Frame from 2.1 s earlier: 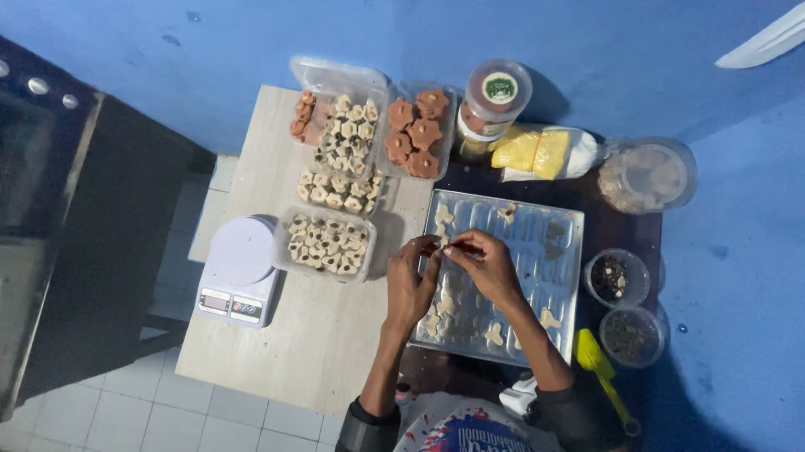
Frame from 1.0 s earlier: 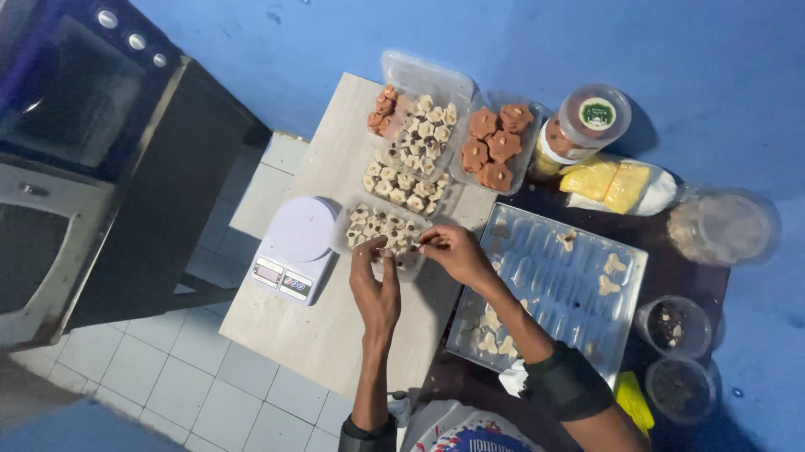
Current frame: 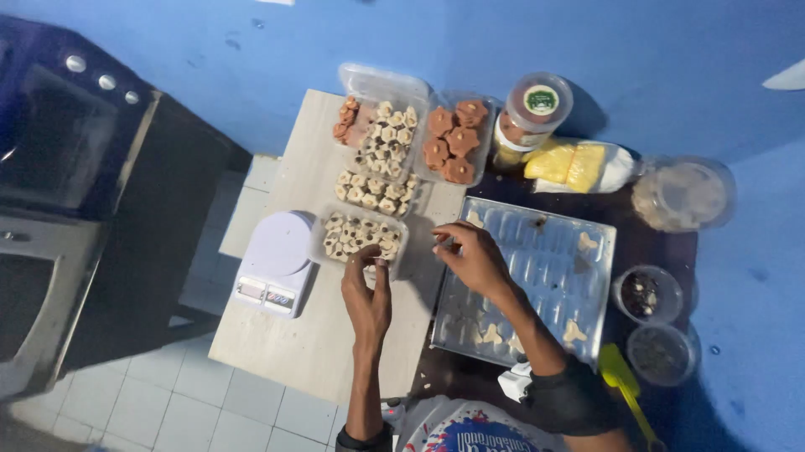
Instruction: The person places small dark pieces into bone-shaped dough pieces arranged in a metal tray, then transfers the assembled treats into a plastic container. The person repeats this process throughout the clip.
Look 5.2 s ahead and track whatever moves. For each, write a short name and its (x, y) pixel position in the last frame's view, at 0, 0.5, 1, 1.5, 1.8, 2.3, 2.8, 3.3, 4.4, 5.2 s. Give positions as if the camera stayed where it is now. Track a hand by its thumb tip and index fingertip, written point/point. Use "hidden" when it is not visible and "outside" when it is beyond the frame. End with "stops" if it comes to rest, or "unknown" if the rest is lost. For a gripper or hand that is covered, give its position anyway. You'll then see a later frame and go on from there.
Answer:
left hand: (381, 258)/(378, 250) (516, 261)/(516, 246) (541, 259)/(541, 248) (533, 260)/(534, 247) (536, 263)/(538, 249) (537, 264)/(537, 250) (528, 269)/(531, 252) (528, 268)/(528, 254) (514, 263)/(513, 252) (543, 277)/(545, 264)
right hand: (436, 250)/(435, 231) (661, 290)/(666, 281) (652, 274)/(657, 263) (631, 278)/(638, 268) (623, 275)/(629, 266) (630, 277)/(628, 271) (635, 278)/(641, 274) (636, 282)/(638, 277) (631, 286)/(630, 282) (634, 281)/(633, 276)

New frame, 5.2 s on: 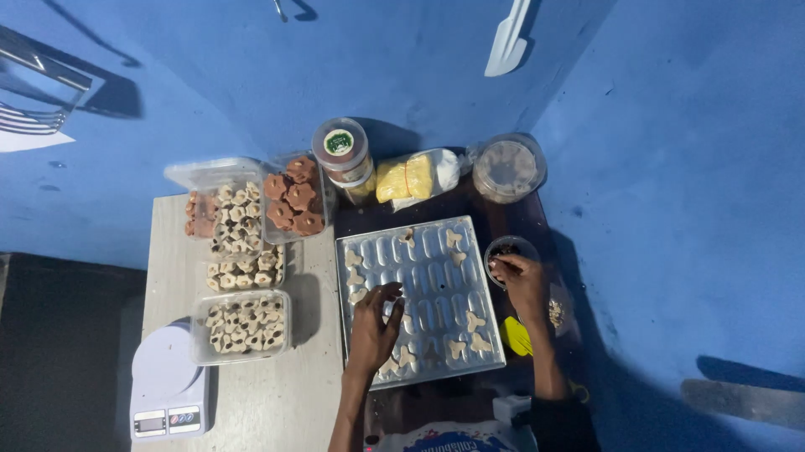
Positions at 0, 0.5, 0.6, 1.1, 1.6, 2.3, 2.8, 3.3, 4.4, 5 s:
small dark chocolate chip: (492, 264) (477, 271) (472, 273) (463, 276) (443, 283) hidden hidden hidden hidden hidden
left hand: (400, 300)/(399, 286) (406, 301)/(406, 286) (408, 301)/(407, 287) (406, 301)/(405, 286) (375, 299)/(375, 285) (349, 309)/(347, 295) (348, 310)/(346, 296) (347, 310)/(344, 296) (355, 312)/(352, 296) (353, 313)/(350, 299)
right hand: (493, 262)/(493, 257) (478, 267)/(477, 265) (475, 270)/(474, 266) (466, 275)/(465, 272) (443, 284)/(438, 272) (384, 327)/(378, 322) (386, 319)/(376, 305) (379, 321)/(372, 315) (379, 322)/(367, 308) (378, 319)/(381, 300)

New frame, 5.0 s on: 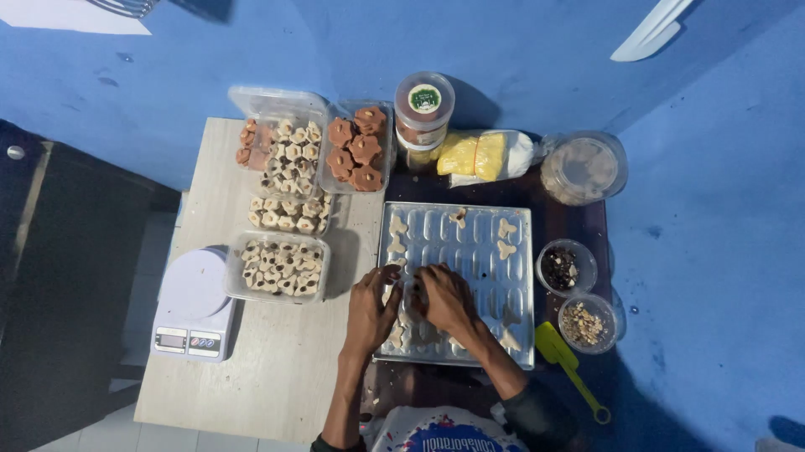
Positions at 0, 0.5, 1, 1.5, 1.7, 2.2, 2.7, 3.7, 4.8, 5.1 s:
bone-shaped dough piece: hidden (396, 271) (339, 271) (289, 282) hidden hidden hidden hidden hidden hidden
small dark chocolate chip: hidden (397, 273) (333, 274) hidden hidden hidden hidden hidden hidden hidden
left hand: (400, 284)/(398, 270) (382, 284)/(381, 270) (325, 279)/(324, 271) (287, 276)/(285, 267) (293, 278)/(294, 262) (300, 281)/(291, 266) (423, 267)/(425, 259) (456, 280)/(457, 268) (444, 283)/(444, 269) (448, 281)/(448, 269)
right hand: (415, 296)/(421, 276) (396, 288)/(396, 259) (360, 293)/(360, 263) (384, 302)/(384, 279) (393, 299)/(391, 276) (453, 277)/(454, 255) (543, 261)/(547, 249) (540, 265)/(544, 260) (560, 270)/(559, 260) (561, 268)/(562, 261)

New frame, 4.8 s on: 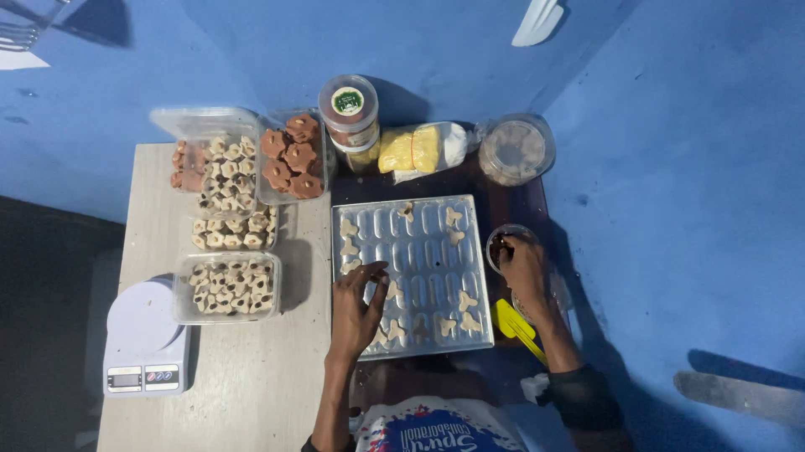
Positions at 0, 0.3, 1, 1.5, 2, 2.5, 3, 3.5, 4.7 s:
small dark chocolate chip: hidden hidden hidden (496, 226) (476, 231) (465, 244) (463, 258) (448, 261) (447, 264)
left hand: (387, 277)/(386, 264) (390, 274)/(390, 263) (403, 274)/(404, 261) (402, 273)/(402, 263) (395, 277)/(396, 264) stops
right hand: (506, 244)/(504, 235) (507, 243)/(507, 236) (506, 237)/(507, 231) (498, 227)/(490, 227) (480, 232)/(471, 226) (482, 235)/(477, 232) (474, 244)/(466, 239) (461, 255)/(454, 247) (460, 259)/(453, 251)

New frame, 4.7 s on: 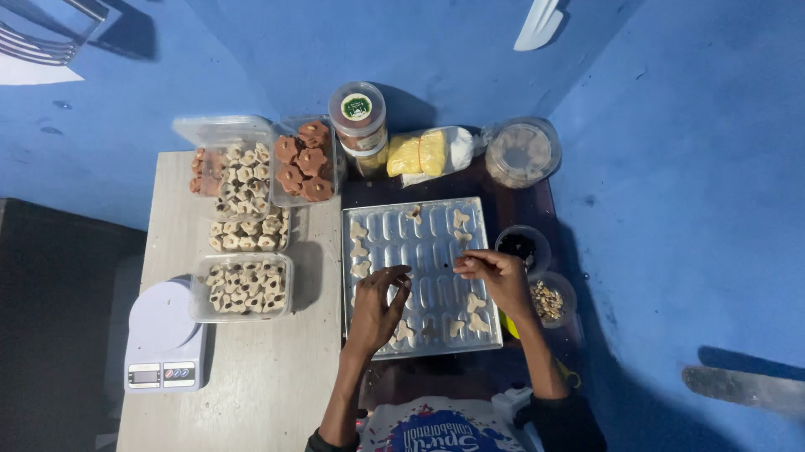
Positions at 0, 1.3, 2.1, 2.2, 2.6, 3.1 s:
small dark chocolate chip: (457, 266) (436, 277) (409, 290) hidden hidden hidden
left hand: (408, 281)/(408, 268) (396, 278)/(396, 266) (393, 280)/(392, 267) stops
right hand: (469, 261)/(462, 253) (439, 280)/(433, 272) (413, 295)/(406, 284) (408, 297)/(402, 286) (403, 294)/(399, 286) (402, 298)/(398, 280)

